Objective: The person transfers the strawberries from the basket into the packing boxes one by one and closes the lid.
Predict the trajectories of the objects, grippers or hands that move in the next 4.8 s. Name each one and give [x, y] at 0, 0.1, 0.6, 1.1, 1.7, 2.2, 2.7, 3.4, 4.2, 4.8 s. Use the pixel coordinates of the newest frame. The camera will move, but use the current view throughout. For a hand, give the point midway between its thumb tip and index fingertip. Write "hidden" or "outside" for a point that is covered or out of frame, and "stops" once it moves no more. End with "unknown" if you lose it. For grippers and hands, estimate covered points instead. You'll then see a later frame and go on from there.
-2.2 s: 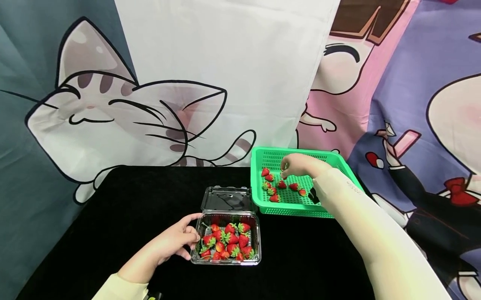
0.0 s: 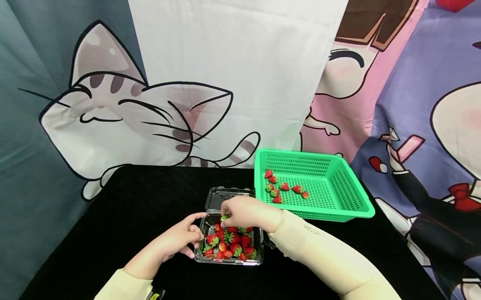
red strawberry: [225, 219] [225, 219] [214, 226] [211, 233] stops
red strawberry: [277, 200] [277, 200] [277, 200] [277, 200] [277, 200] [277, 200] [277, 200] [275, 200] [279, 176] [266, 181]
right hand: [222, 224] [221, 225] [212, 230] [209, 229] [228, 204] [267, 189] [280, 199] [279, 203] [281, 179] [265, 183]

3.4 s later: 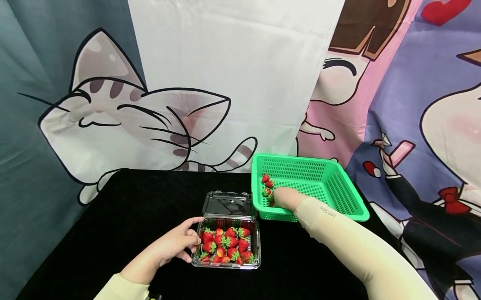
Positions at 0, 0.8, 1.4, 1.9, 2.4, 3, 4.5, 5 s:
red strawberry: [272, 203] [276, 179] [263, 184] [238, 222] [231, 241] [223, 247] stops
right hand: [275, 207] [277, 183] [261, 186] [237, 225] [232, 244] [225, 251] [237, 225] [273, 204]

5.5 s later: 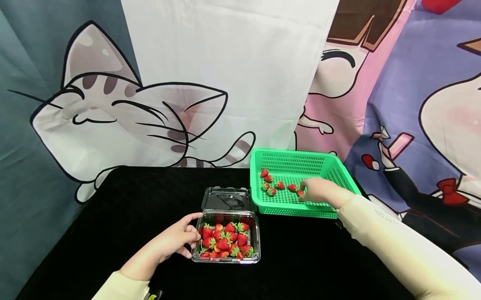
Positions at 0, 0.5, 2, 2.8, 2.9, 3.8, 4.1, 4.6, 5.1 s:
small red strawberry: [301, 193] [300, 193] [301, 197] [280, 184] [277, 187] [236, 237] stops
right hand: [299, 198] [302, 195] [306, 203] [274, 192] [271, 194] [234, 244] [236, 239] [264, 206] [285, 183]

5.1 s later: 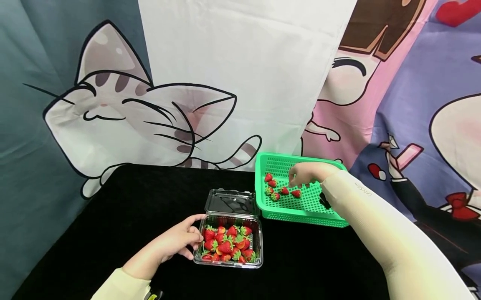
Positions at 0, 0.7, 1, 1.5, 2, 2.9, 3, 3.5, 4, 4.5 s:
red strawberry: [296, 193] [296, 193] [298, 193] [298, 195] [299, 188] [258, 197] [249, 205] [230, 228] [228, 227] [225, 228]
right hand: [291, 188] [295, 190] [294, 194] [297, 194] [295, 188] [252, 205] [244, 213] [228, 234] [227, 231] [236, 207]

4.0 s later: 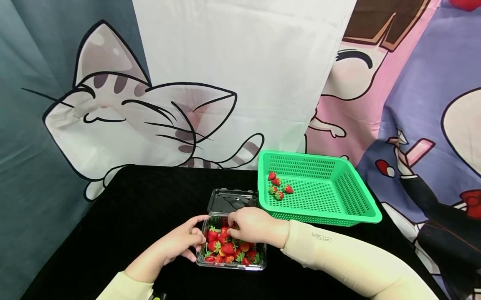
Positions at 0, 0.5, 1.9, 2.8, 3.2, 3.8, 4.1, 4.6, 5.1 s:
red strawberry: [288, 189] [288, 189] [288, 189] [289, 188] [292, 169] [274, 180] [250, 215] [237, 230] [233, 234]
right hand: [229, 233] [238, 208] [284, 182] [285, 189] [288, 172] [267, 185] [245, 219] [230, 237] [227, 235]

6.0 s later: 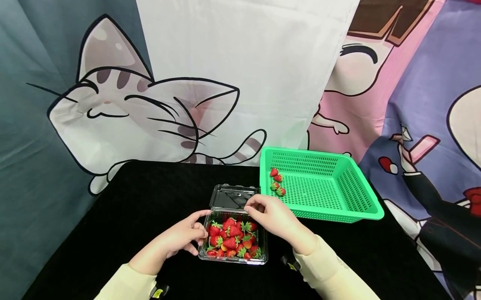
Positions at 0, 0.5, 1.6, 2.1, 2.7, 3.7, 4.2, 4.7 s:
red strawberry: [278, 178] [278, 178] [278, 178] [277, 179] [276, 179] [274, 146] [256, 193] [244, 223]
right hand: [244, 211] [264, 185] [286, 159] [277, 174] [278, 181] [276, 146] [257, 194] [243, 225]

